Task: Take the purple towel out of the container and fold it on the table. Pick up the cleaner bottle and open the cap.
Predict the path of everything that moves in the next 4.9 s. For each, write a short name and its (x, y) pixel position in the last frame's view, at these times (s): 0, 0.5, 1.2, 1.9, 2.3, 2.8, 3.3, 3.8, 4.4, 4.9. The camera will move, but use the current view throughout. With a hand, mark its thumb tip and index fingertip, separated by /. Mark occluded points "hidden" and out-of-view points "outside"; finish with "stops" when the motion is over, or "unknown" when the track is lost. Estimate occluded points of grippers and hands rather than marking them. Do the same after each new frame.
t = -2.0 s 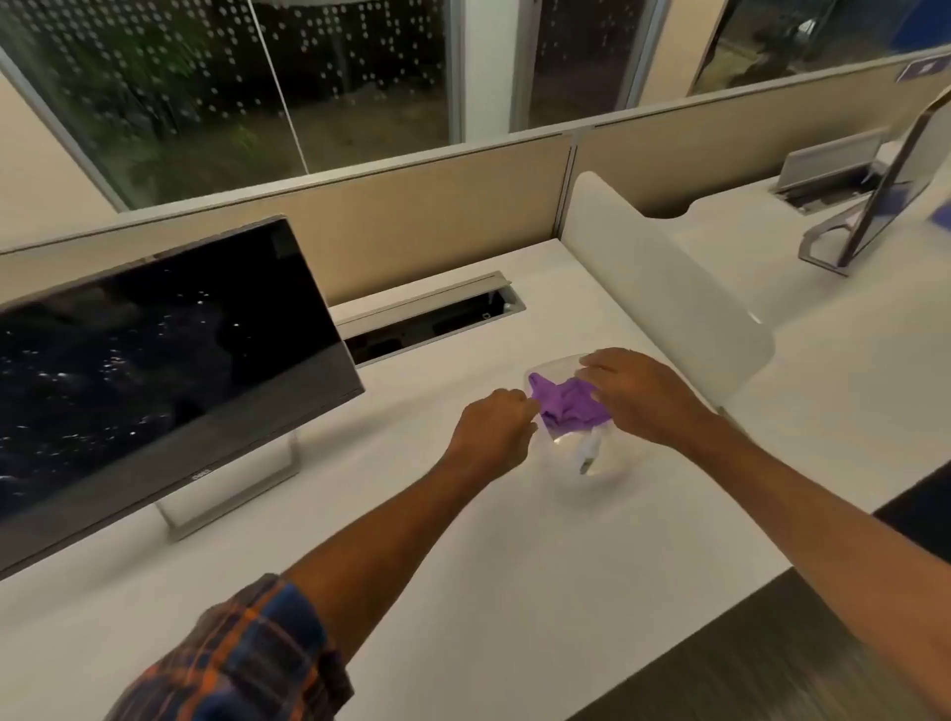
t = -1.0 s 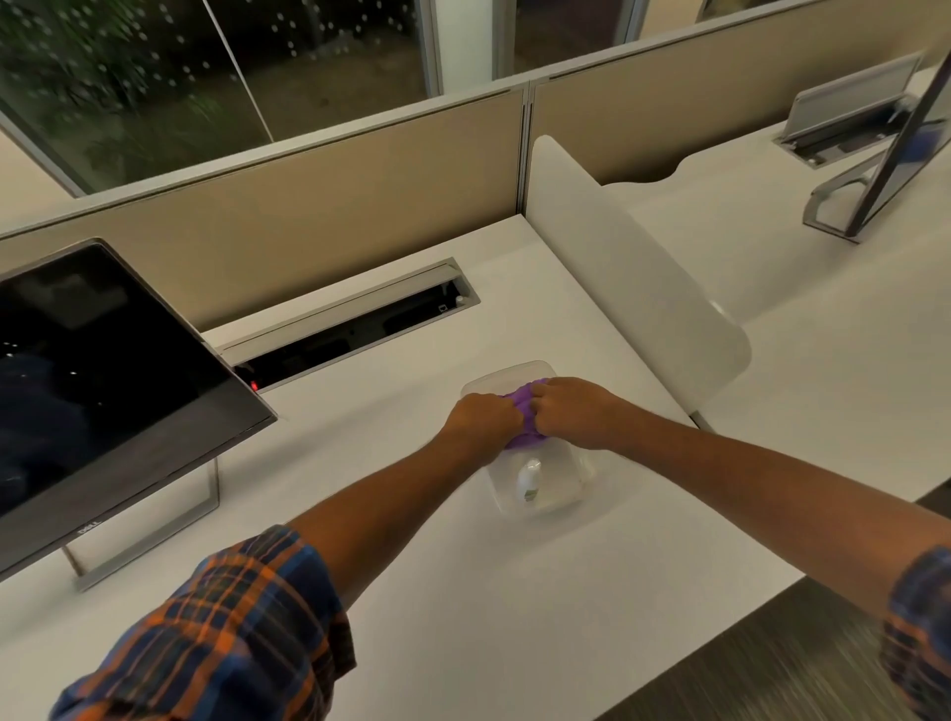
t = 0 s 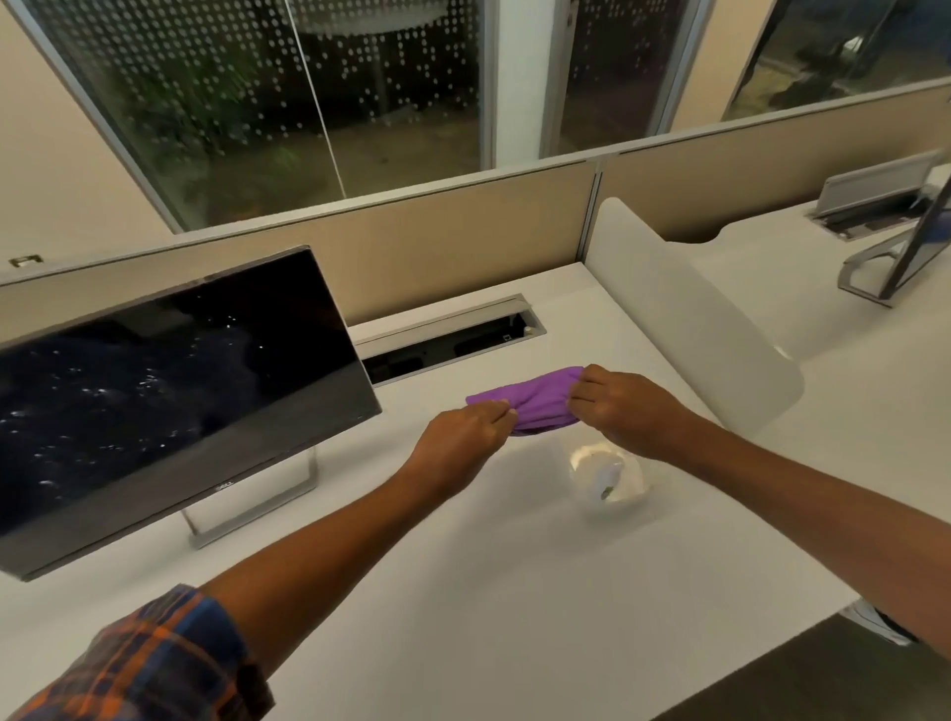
purple towel: (532, 401) (395, 513) (329, 618) (333, 617) (345, 614) (332, 620) stops
small white spray bottle: (606, 479) (606, 479) (606, 479) (606, 479) (606, 479) (610, 480) (613, 481) (610, 472) (514, 510) (374, 615)
left hand: (492, 437)/(505, 415) (345, 568)/(353, 542) (281, 696)/(271, 673) (282, 661)/(287, 622) (314, 624)/(323, 604) (492, 527)/(497, 515) (615, 465)/(609, 442) (618, 459)/(616, 454) (482, 495)/(482, 496) (326, 570)/(319, 628)
right hand: (597, 418)/(585, 412) (457, 521)/(440, 526) (375, 643)/(374, 634) (388, 648)/(371, 606) (411, 615)/(397, 583) (565, 507)/(561, 472) (625, 473)/(629, 455) (618, 471)/(621, 459) (491, 526)/(500, 503) (329, 636)/(340, 652)

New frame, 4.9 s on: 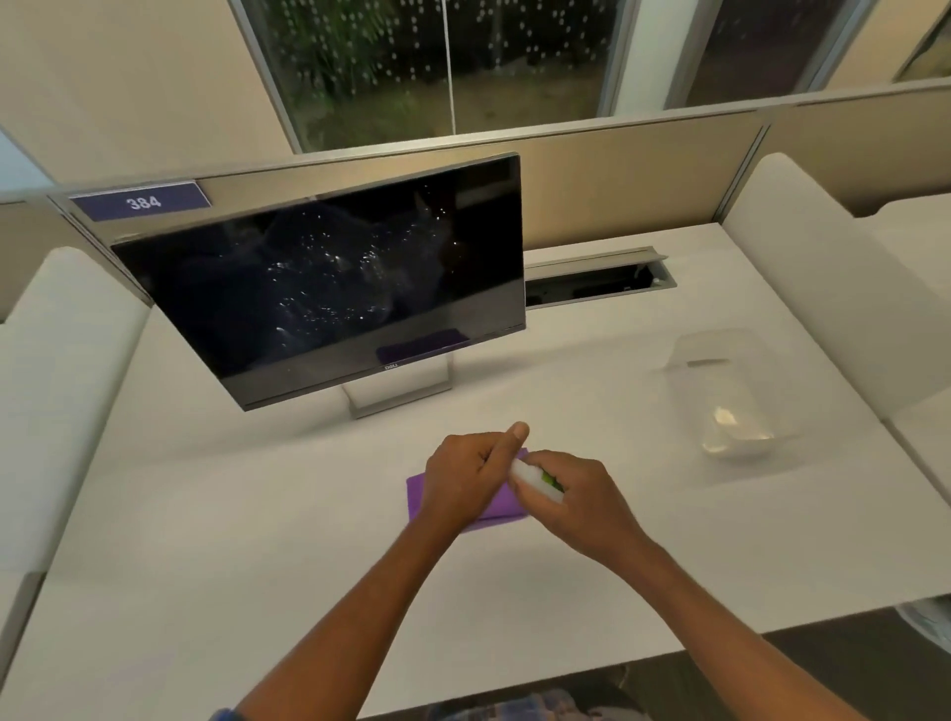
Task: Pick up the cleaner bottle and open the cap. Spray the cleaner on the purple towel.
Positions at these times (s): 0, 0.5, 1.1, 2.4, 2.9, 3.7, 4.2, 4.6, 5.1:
small white spray bottle: (538, 479) (514, 486) (491, 480) (638, 491) (659, 479) (512, 478) (466, 491) (471, 488) (513, 472)
left hand: (516, 427)/(498, 476) (383, 402)/(390, 448) (390, 464)/(376, 477) (606, 412)/(612, 405) (614, 416)/(621, 403) (435, 457)/(437, 437) (414, 517)/(405, 472) (413, 520)/(402, 477) (417, 525)/(407, 481)
right hand: (513, 479)/(525, 491) (497, 492)/(502, 485) (475, 485)/(475, 449) (620, 482)/(629, 446) (641, 473)/(649, 438) (511, 485)/(504, 450) (465, 503)/(464, 473) (470, 493)/(470, 462) (507, 477)/(510, 449)

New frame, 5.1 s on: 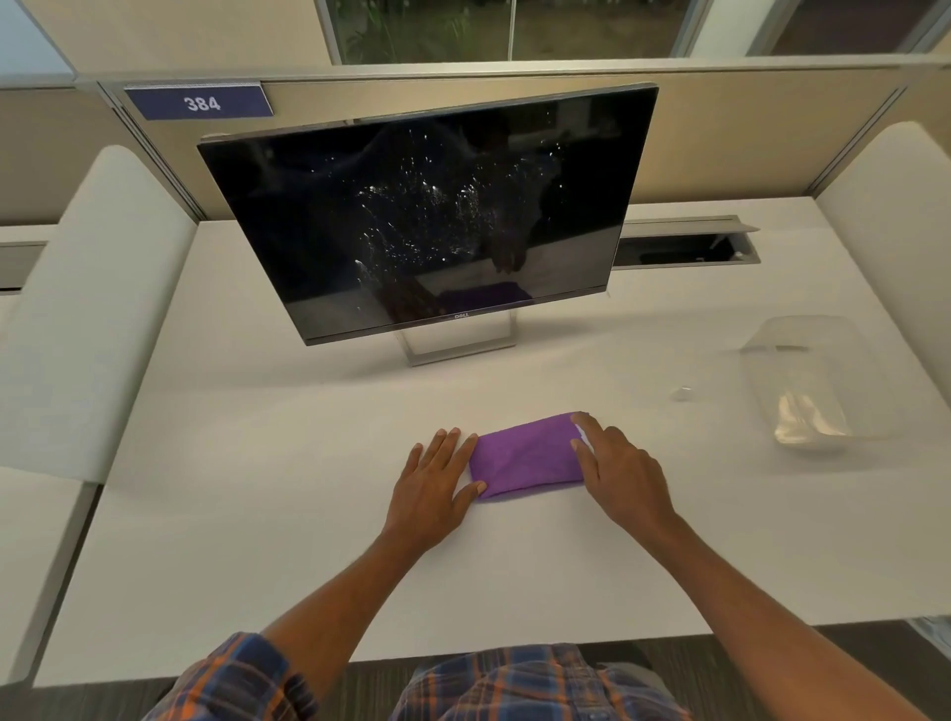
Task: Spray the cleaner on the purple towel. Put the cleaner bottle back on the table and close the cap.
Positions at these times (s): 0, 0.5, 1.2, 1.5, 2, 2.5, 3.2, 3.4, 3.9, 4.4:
small white spray bottle: (585, 440) (596, 441) (550, 447) (592, 461) (634, 455) (688, 438) (722, 409) stops
right hand: (580, 444)/(582, 416) (587, 447)/(592, 416) (541, 452)/(544, 421) (588, 467)/(592, 439) (618, 459)/(625, 450) (673, 446)/(680, 433) (722, 409)/(729, 395) (720, 408)/(728, 394) (689, 442)/(721, 412) (580, 450)/(589, 427)

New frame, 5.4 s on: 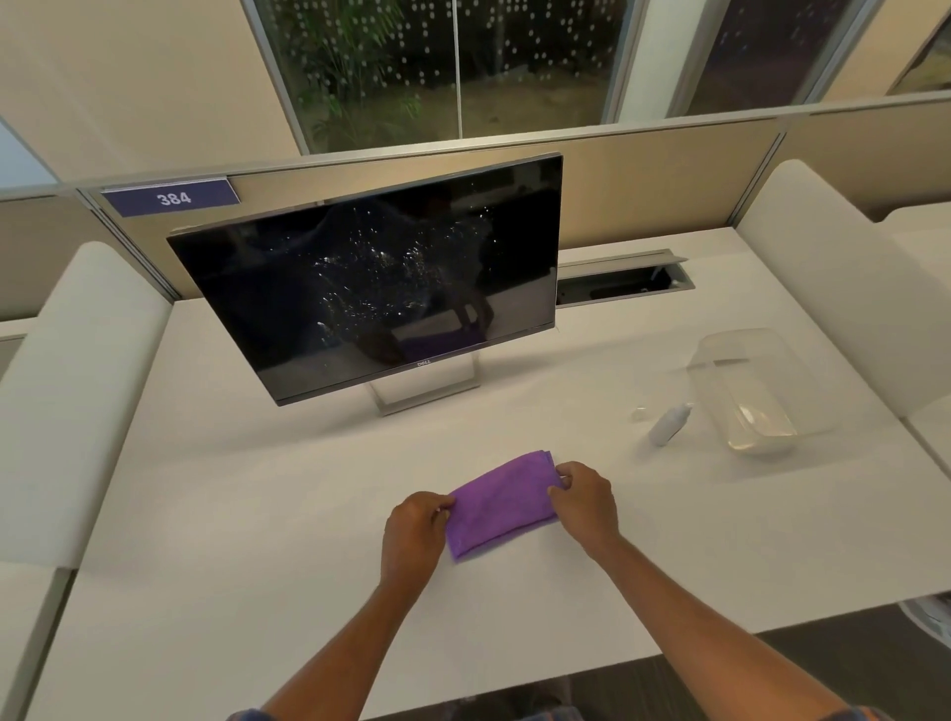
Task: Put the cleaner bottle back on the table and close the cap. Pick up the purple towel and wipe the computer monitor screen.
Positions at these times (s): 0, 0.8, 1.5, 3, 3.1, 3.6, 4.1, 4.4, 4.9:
purple towel: (502, 504) (499, 506) (497, 511) (247, 296) (239, 295) (235, 277) (283, 255) stops
left hand: (436, 512)/(449, 502) (443, 525)/(456, 519) (440, 530)/(453, 523) (204, 271)/(199, 212) (218, 274)/(212, 226) (210, 268)/(218, 227) (230, 289)/(211, 215) (225, 291)/(208, 222) (203, 275)/(213, 221)
right hand: (559, 491)/(557, 475) (547, 492)/(553, 470) (554, 501)/(546, 489) (243, 241)/(252, 229) (228, 239)/(240, 229) (230, 269)/(231, 240) (232, 309)/(235, 259) (243, 303)/(263, 254) (245, 296)/(263, 250)

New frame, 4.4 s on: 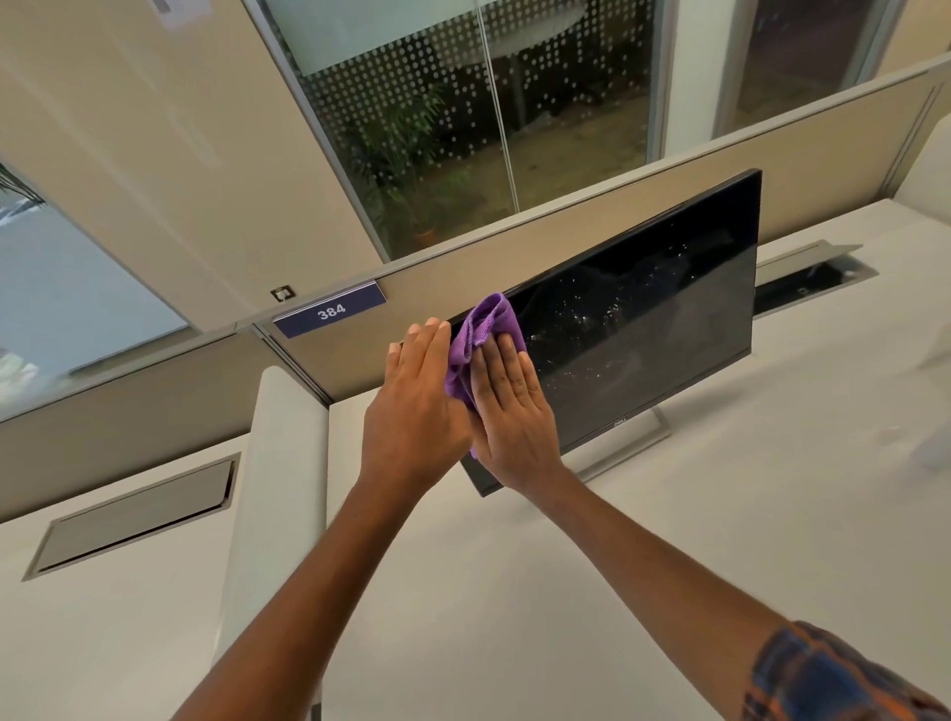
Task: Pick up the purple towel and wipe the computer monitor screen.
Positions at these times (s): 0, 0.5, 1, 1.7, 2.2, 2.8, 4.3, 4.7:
purple towel: (484, 345) (485, 341) (497, 347) (470, 389) (502, 453) (471, 388) (526, 453) (494, 476)
left hand: (470, 394)/(441, 329) (455, 383)/(445, 326) (442, 390)/(441, 327) (445, 384)/(444, 337) (415, 406)/(437, 331) (447, 389)/(436, 316) (466, 411)/(443, 332) (471, 399)/(444, 331)
right hand: (460, 400)/(479, 347) (460, 392)/(481, 343) (478, 389)/(500, 348) (428, 420)/(439, 377) (476, 480)/(505, 446) (429, 421)/(445, 378) (486, 488)/(534, 453) (462, 506)/(495, 466)

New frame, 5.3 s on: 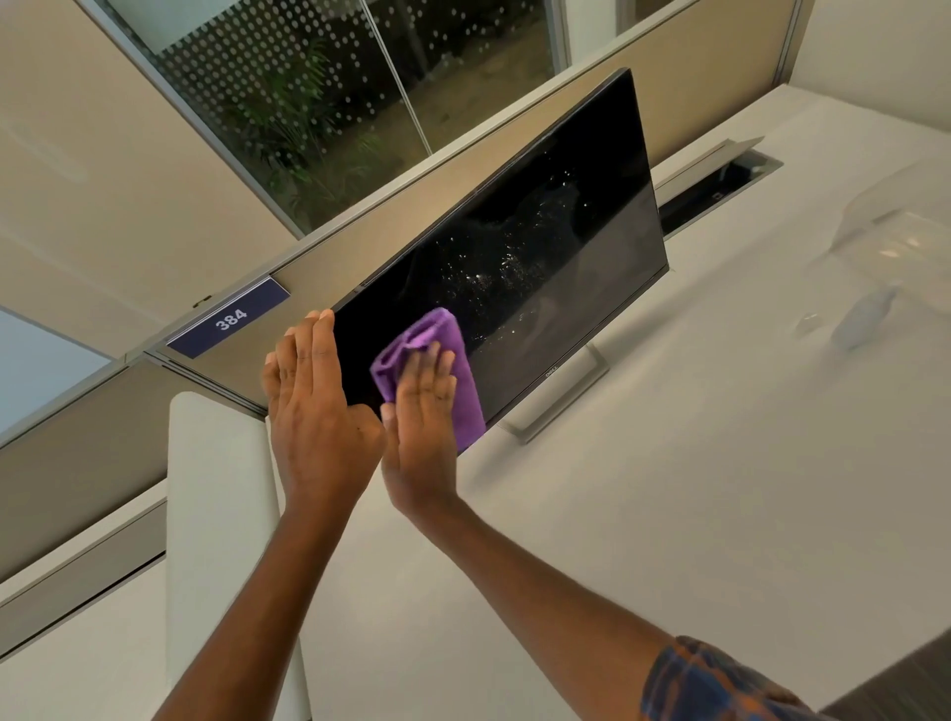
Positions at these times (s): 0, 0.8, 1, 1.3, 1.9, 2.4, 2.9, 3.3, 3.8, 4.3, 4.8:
purple towel: (431, 375) (465, 386) (435, 329) (474, 298) (453, 266) (471, 274) (525, 281) (458, 379) (536, 369) (512, 275) (565, 346)
left hand: (362, 388)/(320, 320) (380, 368)/(349, 290) (382, 362)/(352, 287) (387, 366)/(354, 284) (389, 358)/(353, 284) (392, 370)/(353, 285) (392, 368)/(357, 278) (397, 369)/(360, 281) stops
right hand: (392, 397)/(422, 352) (423, 415)/(441, 369) (373, 369)/(390, 313) (445, 322)/(471, 280) (421, 290)/(434, 238) (431, 313)/(445, 263) (509, 294)/(536, 256) (422, 394)/(462, 356) (511, 364)/(549, 351) (478, 273)/(524, 242) (539, 337)/(575, 325)

